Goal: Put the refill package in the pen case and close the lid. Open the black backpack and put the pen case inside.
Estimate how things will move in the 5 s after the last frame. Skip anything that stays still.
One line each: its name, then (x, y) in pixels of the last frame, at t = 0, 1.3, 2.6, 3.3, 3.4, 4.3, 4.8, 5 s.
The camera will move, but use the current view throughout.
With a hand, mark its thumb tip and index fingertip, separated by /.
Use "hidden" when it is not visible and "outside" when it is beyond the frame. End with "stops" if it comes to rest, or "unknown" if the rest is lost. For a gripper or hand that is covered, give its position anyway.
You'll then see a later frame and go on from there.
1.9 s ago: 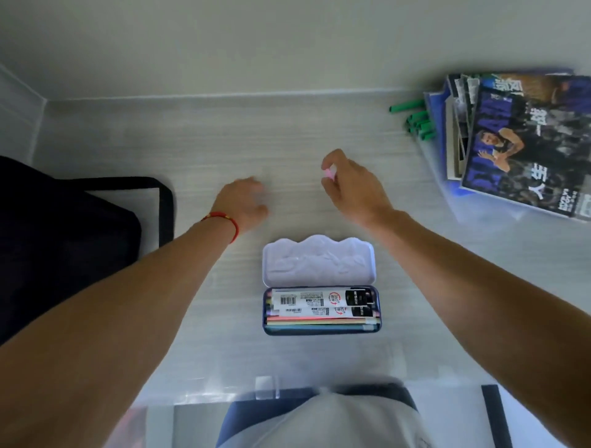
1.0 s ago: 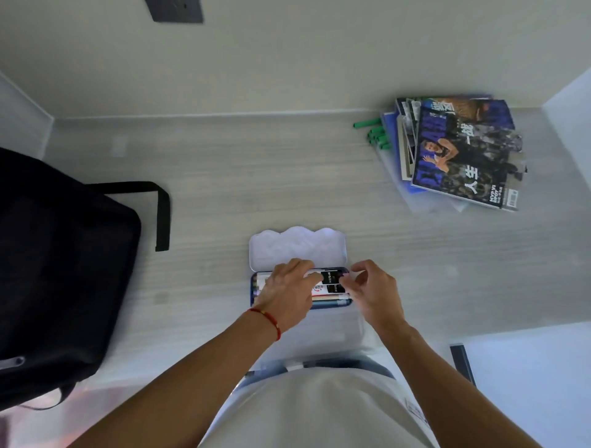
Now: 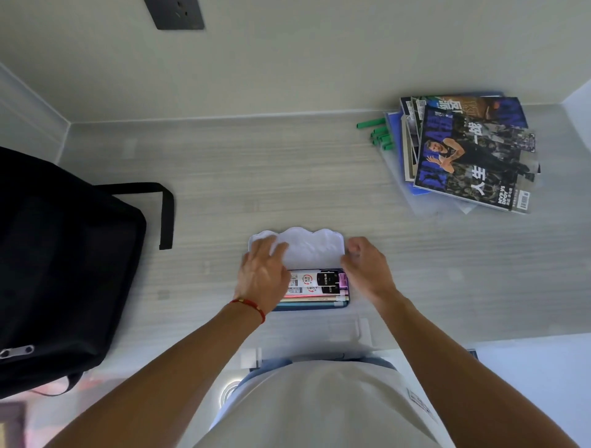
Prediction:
blue cartoon tin pen case: (301, 283) (302, 292) (303, 288) (293, 251) stops
black Nike backpack: (60, 268) (60, 268) (60, 268) (60, 268) (60, 268) outside outside outside
left hand: (280, 268)/(285, 245) (283, 310)/(283, 272) (269, 311)/(267, 263) (220, 292)/(213, 259) (190, 304)/(179, 274) outside outside outside
right hand: (347, 259)/(346, 250) (312, 307)/(315, 263) (334, 309)/(325, 258) (284, 252)/(276, 230) (254, 251)/(242, 232) outside outside outside

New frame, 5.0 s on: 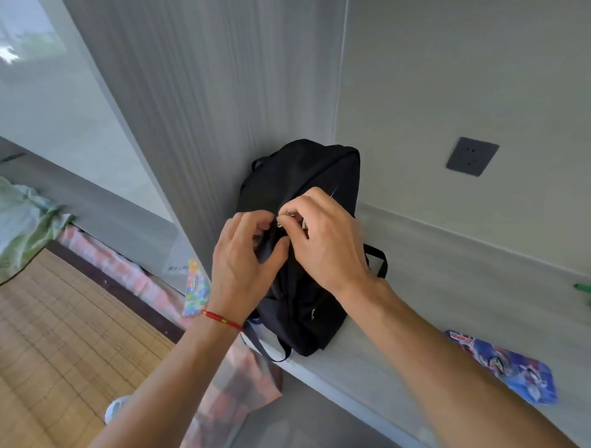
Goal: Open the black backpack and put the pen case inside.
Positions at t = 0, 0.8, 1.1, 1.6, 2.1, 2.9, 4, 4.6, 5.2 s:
blue cartoon tin pen case: (502, 366) (502, 366) (502, 366) (502, 366) (502, 366) (502, 366) (502, 366) (496, 365) (479, 346)
black Nike backpack: (300, 236) (317, 237) (319, 236) (309, 238) (293, 235) (296, 237) stops
left hand: (286, 239)/(274, 219) (330, 182)/(316, 187) (349, 159)/(333, 167) (336, 163)/(315, 163) (342, 136)/(329, 142) (328, 140)/(315, 154) (370, 167)/(372, 157) (457, 333)/(461, 329) (444, 304)/(443, 289)
right hand: (284, 213)/(285, 216) (358, 151)/(352, 155) (360, 148)/(359, 152) (364, 160)/(369, 171) (358, 155)/(358, 160) (381, 200)/(374, 205) (440, 312)/(425, 304) (478, 384)/(476, 338) (459, 333)/(480, 314)

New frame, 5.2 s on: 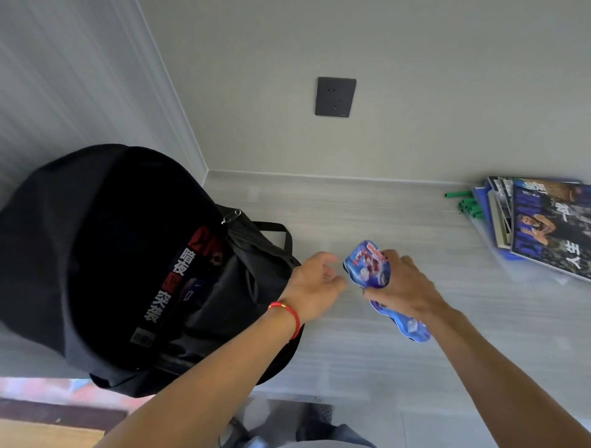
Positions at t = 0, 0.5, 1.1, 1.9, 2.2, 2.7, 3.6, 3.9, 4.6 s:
blue cartoon tin pen case: (385, 289) (211, 266) (165, 245) (168, 265) (147, 263) (125, 251) hidden hidden hidden
black Nike backpack: (148, 272) (148, 272) (154, 278) (156, 272) (155, 268) (154, 268) (160, 269) stops
left hand: (342, 279)/(338, 259) (211, 253)/(222, 255) (200, 292)/(170, 268) (226, 317)/(201, 304) (227, 321)/(199, 283) (214, 313)/(192, 283) (180, 306)/(164, 275) (181, 306)/(158, 276) (214, 292)/(212, 264)
right hand: (364, 295)/(378, 264) (243, 303)/(232, 234) (209, 251)/(198, 231) (178, 241)/(180, 237) (160, 243)/(169, 240) (168, 264)/(145, 235) (181, 272)/(153, 269) (188, 262)/(154, 257) (237, 226)/(233, 209)

